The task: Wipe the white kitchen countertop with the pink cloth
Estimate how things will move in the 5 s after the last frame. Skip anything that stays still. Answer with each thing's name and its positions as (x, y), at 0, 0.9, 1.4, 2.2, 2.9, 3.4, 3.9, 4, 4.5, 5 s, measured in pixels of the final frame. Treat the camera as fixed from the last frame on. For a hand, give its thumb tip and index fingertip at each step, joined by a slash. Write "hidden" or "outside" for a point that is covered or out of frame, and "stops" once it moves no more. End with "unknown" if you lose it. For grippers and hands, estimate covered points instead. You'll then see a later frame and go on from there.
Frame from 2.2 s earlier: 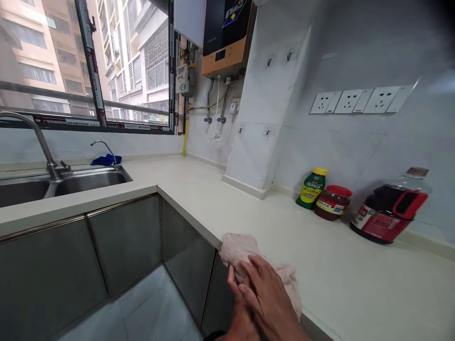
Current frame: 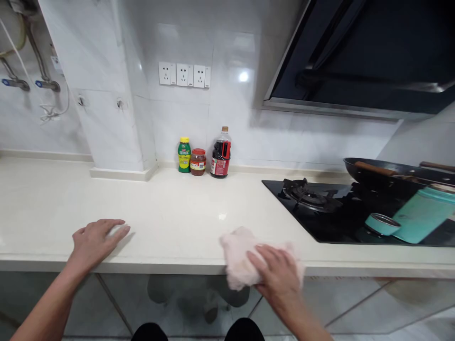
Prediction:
pink cloth: (255, 259) (165, 262) (288, 260) (188, 247) (164, 206) (188, 238) (154, 236) (148, 223) (245, 195) (241, 219)
right hand: (256, 275)/(245, 253) (164, 278)/(151, 254) (292, 273)/(281, 248) (184, 250)/(179, 235) (151, 208)/(161, 198) (182, 245)/(180, 229) (147, 249)/(146, 228) (144, 230)/(141, 216) (236, 189)/(239, 186) (230, 218)/(237, 209)

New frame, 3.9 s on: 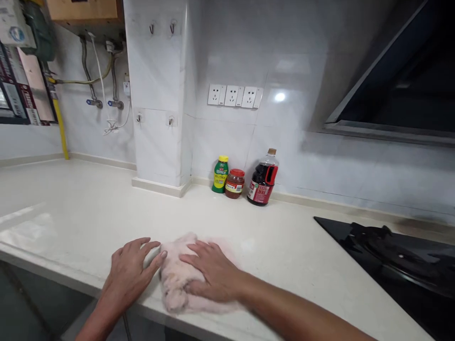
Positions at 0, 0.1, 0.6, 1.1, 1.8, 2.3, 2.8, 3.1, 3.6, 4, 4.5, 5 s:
pink cloth: (192, 273) (184, 251) (296, 233) (301, 272) (289, 250) outside (192, 306) (248, 337) (270, 340) outside outside outside
right hand: (185, 293)/(182, 258) (180, 261)/(177, 239) (285, 223)/(287, 219) (286, 268)/(291, 254) (278, 243)/(280, 233) (347, 334)/(340, 300) (180, 331)/(175, 297) outside/(240, 334) unknown

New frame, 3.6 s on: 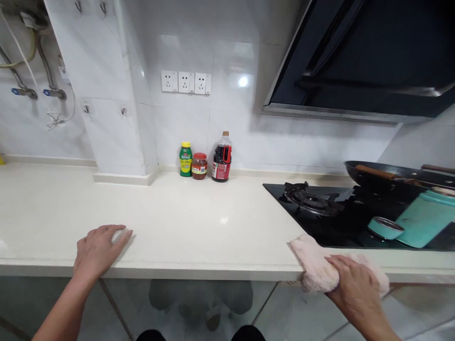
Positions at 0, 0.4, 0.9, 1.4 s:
pink cloth: (216, 266) (229, 266) (224, 270) (252, 270)

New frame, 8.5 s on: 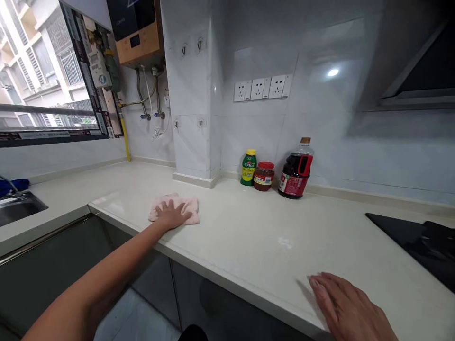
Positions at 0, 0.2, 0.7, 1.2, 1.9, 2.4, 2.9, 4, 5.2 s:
pink cloth: (175, 208) (220, 228) (270, 282) (173, 230) (288, 288) (196, 253) (220, 268) (258, 280) hidden
left hand: (194, 213)/(187, 204) (238, 241)/(230, 222) (281, 328)/(280, 281) (176, 236)/(178, 223) outside/(324, 309) (204, 263)/(201, 249) (240, 287)/(227, 265) (211, 238)/(214, 234) (217, 245)/(215, 236)

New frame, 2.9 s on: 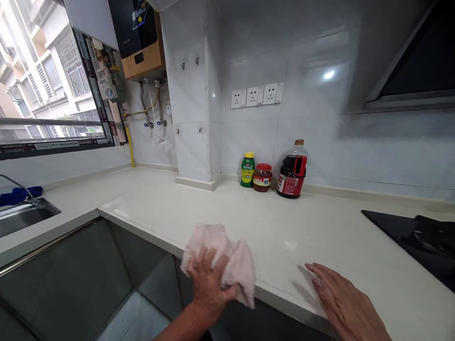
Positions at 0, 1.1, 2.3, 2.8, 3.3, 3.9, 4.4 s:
pink cloth: (220, 262) (256, 272) hidden (295, 280) (398, 282) (273, 266) (361, 252)
left hand: (240, 278)/(227, 259) (212, 235)/(214, 232) (217, 242)/(216, 234) stops
right hand: (317, 294)/(307, 268) (243, 293)/(234, 253) unknown

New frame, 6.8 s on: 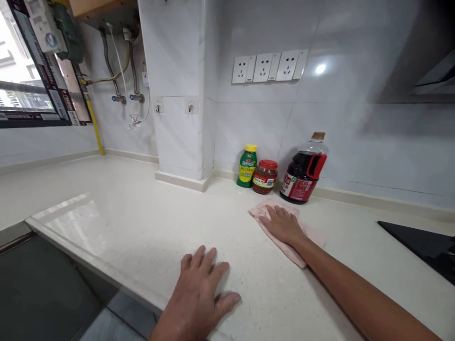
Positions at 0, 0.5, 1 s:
pink cloth: (284, 229) (228, 231) (270, 305)
left hand: (232, 299)/(228, 272) (225, 277)/(218, 241) (227, 280)/(221, 258)
right hand: (262, 216)/(268, 207) (205, 227)/(210, 212) (252, 322)/(239, 276)

